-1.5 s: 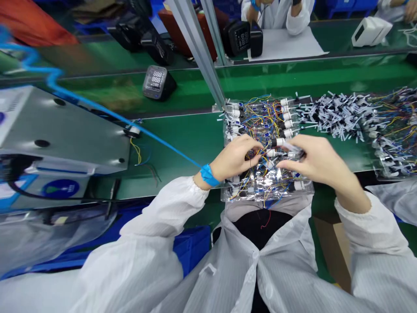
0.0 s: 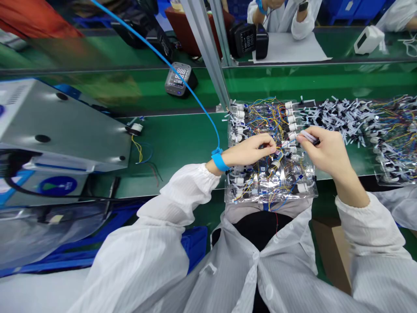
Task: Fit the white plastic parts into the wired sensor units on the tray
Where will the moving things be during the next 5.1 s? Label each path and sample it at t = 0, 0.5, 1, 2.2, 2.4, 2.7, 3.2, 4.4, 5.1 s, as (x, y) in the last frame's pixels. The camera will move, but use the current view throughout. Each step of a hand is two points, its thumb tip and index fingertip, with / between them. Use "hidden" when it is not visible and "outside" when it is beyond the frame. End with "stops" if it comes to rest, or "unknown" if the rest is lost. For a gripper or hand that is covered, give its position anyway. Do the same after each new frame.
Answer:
bunch of black and white plastic tube parts: (309, 137) (310, 142) (297, 152) (289, 151) (287, 154) (285, 156) (282, 160) (291, 148) (288, 162)
wired sensor unit with white cap: (283, 144) (284, 143) (278, 153) (281, 148) (280, 149) (280, 150) stops
left hand: (278, 148)/(273, 153) (275, 147)/(275, 148) (272, 159)/(274, 155) (274, 148)/(271, 152) (273, 148)/(271, 155) (275, 149)/(270, 156) (271, 149)/(269, 154) (274, 157)/(273, 159) (272, 156)/(271, 157)
right hand: (298, 137)/(300, 142) (298, 143)/(299, 147) (286, 150)/(282, 153) (279, 154)/(281, 151) (278, 156)/(277, 151) (276, 156)/(275, 149) (278, 161)/(273, 158) (278, 148)/(282, 156) (282, 168)/(282, 167)

